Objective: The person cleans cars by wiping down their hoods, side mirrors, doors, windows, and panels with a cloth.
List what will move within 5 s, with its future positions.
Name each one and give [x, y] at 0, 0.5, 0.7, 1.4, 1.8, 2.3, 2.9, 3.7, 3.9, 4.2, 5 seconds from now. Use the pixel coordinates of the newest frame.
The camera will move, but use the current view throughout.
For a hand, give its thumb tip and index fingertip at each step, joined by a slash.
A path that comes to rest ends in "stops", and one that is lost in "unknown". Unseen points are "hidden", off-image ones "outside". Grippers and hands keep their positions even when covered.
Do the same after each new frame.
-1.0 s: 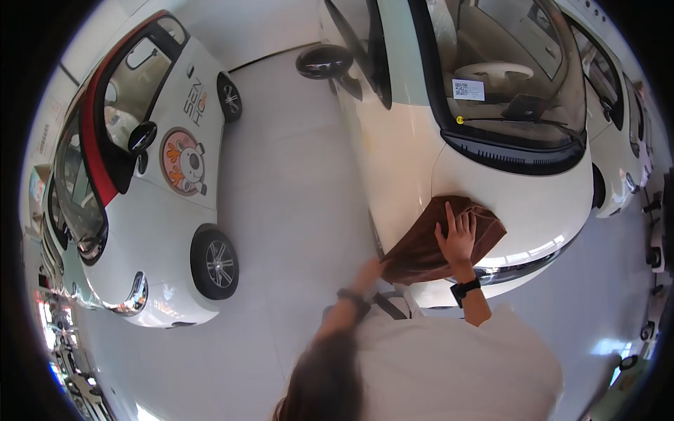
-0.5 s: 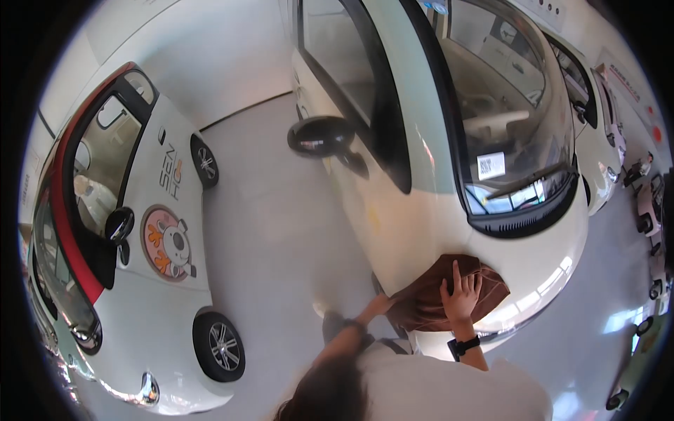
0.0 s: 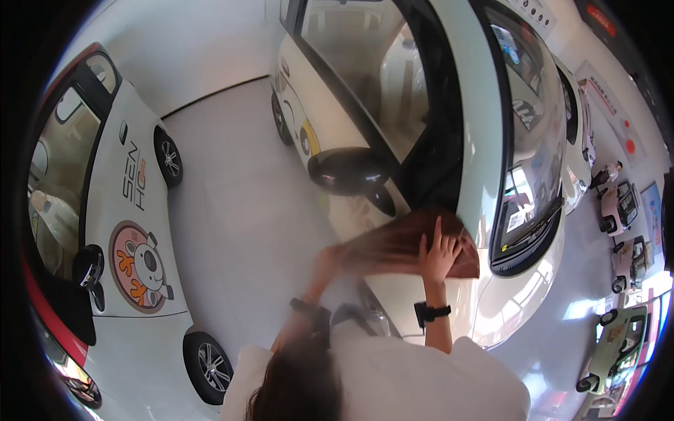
brown cleaning cloth: [409, 245] [328, 178] [321, 162] [320, 143] [291, 106] [294, 77] [306, 64] [287, 39] [281, 37] [283, 5] [294, 15]
left hand: [351, 248]/[345, 250] [263, 196]/[263, 194] [279, 156]/[281, 154] [318, 130]/[320, 131] [276, 91]/[280, 95] [258, 77]/[261, 77] [292, 48]/[296, 49] [274, 33]/[275, 34] [267, 35]/[266, 38] [280, 1]/[281, 4] [291, 13]/[287, 2]
right hand: [426, 235]/[439, 217] [353, 149]/[362, 131] [352, 137]/[355, 130] [337, 129]/[352, 120] [319, 111]/[335, 103] [321, 86]/[332, 76] [324, 81]/[337, 78] [294, 47]/[304, 42] [285, 40]/[296, 32] [290, 9]/[294, 0] [295, 23]/[302, 17]

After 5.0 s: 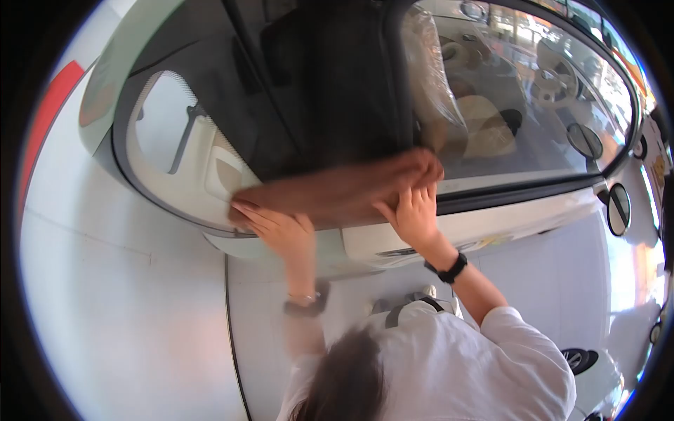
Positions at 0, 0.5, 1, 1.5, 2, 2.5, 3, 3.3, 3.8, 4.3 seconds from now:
brown cleaning cloth: [339, 193] [362, 242] [274, 171] [186, 199] [264, 286] [314, 288] [284, 311] [355, 308] [531, 273] [590, 264]
left hand: [297, 203]/[246, 202] [323, 266]/[294, 257] [261, 219]/[226, 211] [221, 241]/[207, 239] [286, 318]/[277, 317] [281, 312]/[279, 309] [235, 314]/[233, 305] [300, 285]/[311, 265] [545, 225]/[551, 216] [590, 229]/[594, 227]
right hand: [375, 201]/[390, 175] [399, 245]/[399, 216] [265, 97]/[275, 1] [154, 204]/[118, 186] [253, 280]/[227, 267] [355, 282]/[338, 270] [359, 329]/[349, 317] [414, 329]/[409, 321] [535, 315]/[533, 307] [601, 300]/[598, 297]

